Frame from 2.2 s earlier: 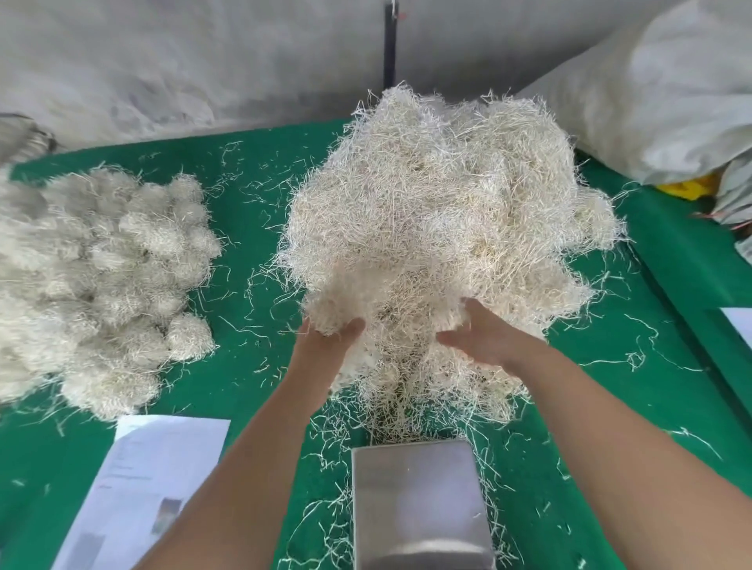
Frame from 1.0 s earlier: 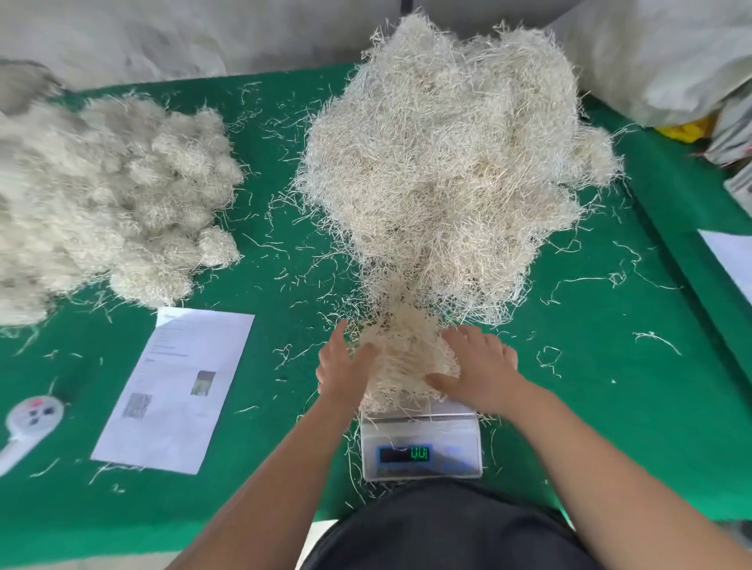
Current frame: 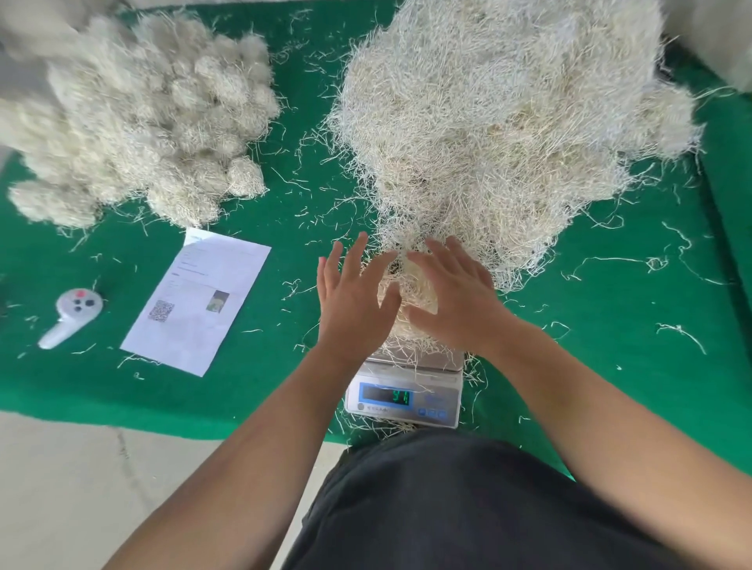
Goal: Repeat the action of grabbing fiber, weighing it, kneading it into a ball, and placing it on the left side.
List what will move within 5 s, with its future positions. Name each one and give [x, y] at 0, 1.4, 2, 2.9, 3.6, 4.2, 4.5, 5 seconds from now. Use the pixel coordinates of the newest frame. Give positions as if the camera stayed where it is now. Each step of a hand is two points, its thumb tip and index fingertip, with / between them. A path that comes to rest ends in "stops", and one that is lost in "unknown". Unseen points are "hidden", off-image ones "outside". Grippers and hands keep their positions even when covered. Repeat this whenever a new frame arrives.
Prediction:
bunch of pale fiber: [407, 308] [409, 228] [460, 154] [439, 142] [401, 103] [391, 109] [373, 123] [137, 51]
left hand: [393, 284]/[392, 251] [398, 216]/[399, 224] [440, 136]/[490, 145] [396, 74]/[395, 62] [377, 68]/[432, 112] [398, 80]/[404, 70] [404, 118]/[406, 107] [180, 98]/[134, 31]
right hand: [406, 307]/[409, 246] [400, 238]/[401, 202] [475, 92]/[446, 155] [434, 119]/[414, 121] [405, 85]/[403, 33] [402, 52]/[379, 128] [407, 61]/[399, 51] [378, 193]/[386, 174]

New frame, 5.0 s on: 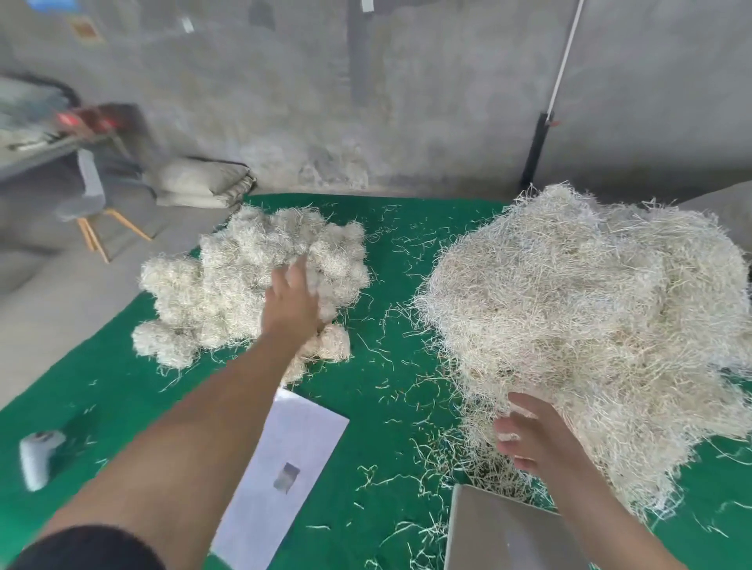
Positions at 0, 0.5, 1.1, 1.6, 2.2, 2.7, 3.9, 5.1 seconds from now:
bunch of pale fiber: hidden hidden [546, 451] [539, 441] [506, 412] [499, 416] [530, 407] outside
left hand: [316, 299]/[299, 252] [443, 374]/[444, 348] [538, 410]/[512, 410] [520, 397]/[540, 408] [486, 400]/[493, 405] [515, 413]/[524, 407] [524, 385]/[557, 397] [485, 539]/[459, 483]
right hand: [498, 418]/[503, 395] [552, 422]/[572, 391] [560, 460]/[569, 460] [553, 466]/[583, 417] [557, 452]/[575, 387] [584, 422]/[567, 405] [546, 429]/[583, 375] outside/[584, 518]

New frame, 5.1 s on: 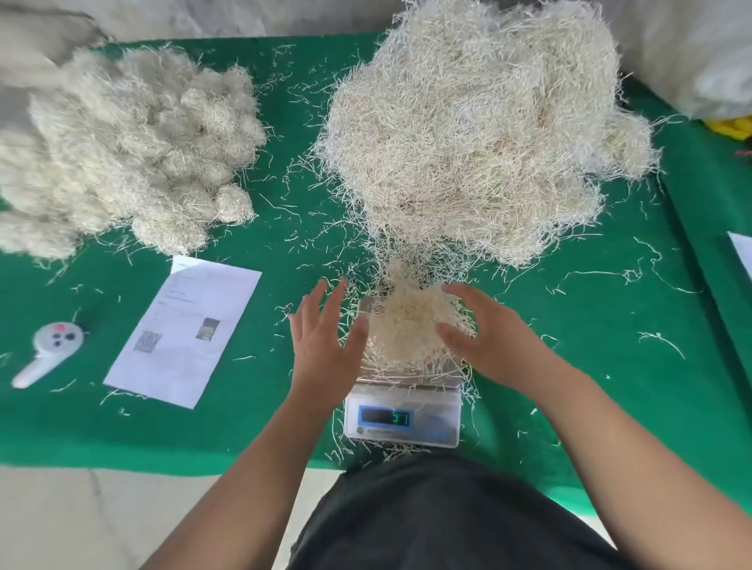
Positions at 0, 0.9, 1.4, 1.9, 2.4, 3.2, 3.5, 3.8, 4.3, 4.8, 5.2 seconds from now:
bunch of pale fiber: [410, 328] [410, 328] [405, 283] [435, 206] [434, 210] [439, 227] [427, 220] [431, 233] [447, 249] [403, 237] [409, 218]
left hand: [362, 312]/[344, 280] [342, 328]/[330, 308] [404, 278]/[402, 268] [425, 192]/[455, 183] [447, 207]/[482, 199] [445, 165]/[465, 193] [418, 194]/[453, 215] [454, 200]/[460, 201] [406, 220]/[422, 236] [369, 166]/[389, 177] [393, 171]/[414, 168]
right hand: [437, 326]/[442, 282] [438, 326]/[458, 275] [414, 315]/[400, 281] [427, 169]/[422, 154] [428, 195]/[425, 199] [433, 167]/[429, 210] [436, 194]/[430, 189] [448, 188]/[406, 217] [469, 155]/[445, 192] [390, 171]/[357, 187] [388, 150]/[382, 207]

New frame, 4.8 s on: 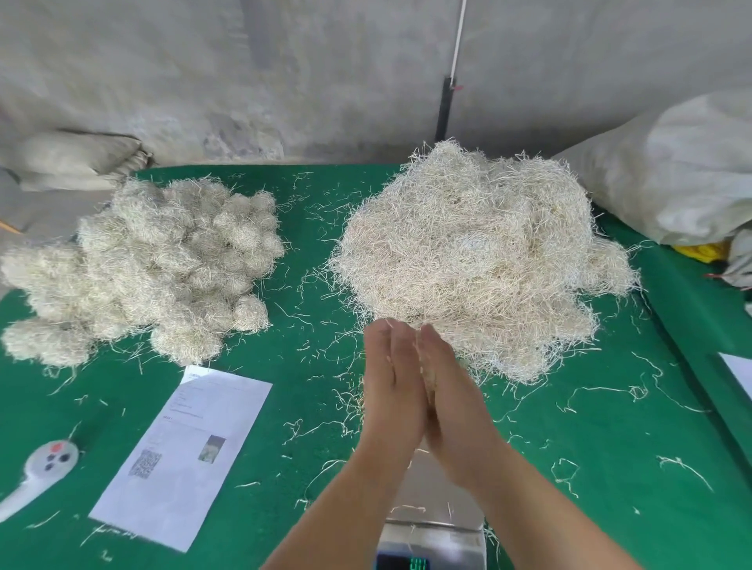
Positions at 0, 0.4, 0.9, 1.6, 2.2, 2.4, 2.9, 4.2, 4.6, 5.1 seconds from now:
bunch of pale fiber: [423, 374] [427, 351] [337, 344] [257, 246] [308, 285] stops
bunch of pale fiber: hidden hidden hidden hidden hidden hidden [466, 366] [413, 412] [411, 409] [444, 389]
left hand: [399, 325]/[415, 332] [419, 327]/[435, 321] [336, 340]/[340, 340] [275, 278]/[266, 237] [438, 393]/[431, 365] [433, 393]/[428, 369] [451, 371]/[444, 360] [417, 371]/[421, 395] [419, 384]/[420, 362] [455, 337]/[458, 355]
right hand: [418, 330]/[385, 336] [413, 307]/[406, 351] [351, 327]/[368, 314] [394, 367]/[397, 354] [479, 388]/[512, 349] [506, 387]/[518, 367] [463, 386]/[456, 377] [442, 385]/[444, 353] [482, 352]/[480, 343] [476, 424]/[448, 389]

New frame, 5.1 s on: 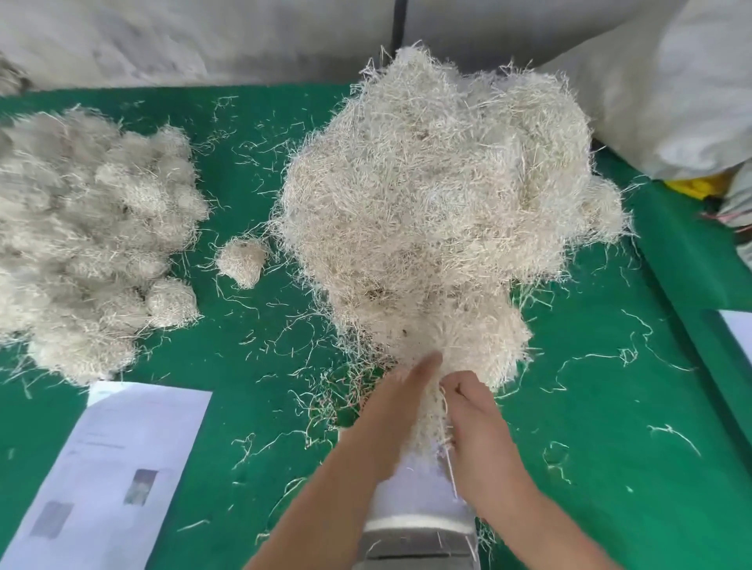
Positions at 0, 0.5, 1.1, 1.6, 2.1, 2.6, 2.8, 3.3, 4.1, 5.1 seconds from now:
bunch of pale fiber: [428, 405] [397, 370] [294, 325] [355, 315] [314, 326] [380, 349] [391, 351] [304, 349] [347, 366] [334, 362]
left hand: [441, 347]/[442, 356] [409, 361]/[407, 362] [262, 295]/[256, 321] [338, 297]/[354, 298] [301, 287]/[299, 294] [374, 328]/[331, 283] [404, 365]/[387, 353] [316, 347]/[296, 343] [357, 344]/[350, 351] [345, 359]/[330, 339]
right hand: [467, 442]/[432, 400] [446, 361]/[430, 304] [519, 348]/[525, 337] [396, 337]/[386, 292] [447, 351]/[464, 337] [438, 306]/[430, 298] [447, 303]/[432, 300] [461, 322]/[458, 322] [436, 317]/[442, 315] [448, 295]/[443, 301]

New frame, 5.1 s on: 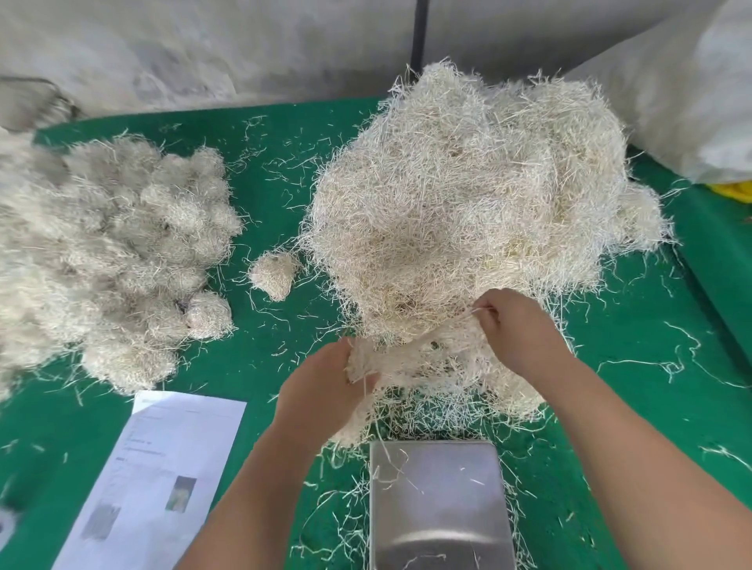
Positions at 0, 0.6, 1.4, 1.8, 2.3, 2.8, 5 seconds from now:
bunch of pale fiber: [367, 376] [365, 363] [397, 418] [411, 429] [421, 438] [420, 442] [342, 385]
left hand: [378, 373]/[363, 353] [366, 337]/[369, 345] [421, 373]/[406, 396] [429, 380]/[415, 413] [434, 382]/[427, 415] [433, 384]/[424, 413] unknown
right hand: [480, 308]/[475, 315] [430, 386]/[430, 286] [471, 340]/[454, 336] [456, 353]/[450, 347] [454, 349]/[445, 347] [453, 351]/[446, 348] [470, 359]/[446, 354]

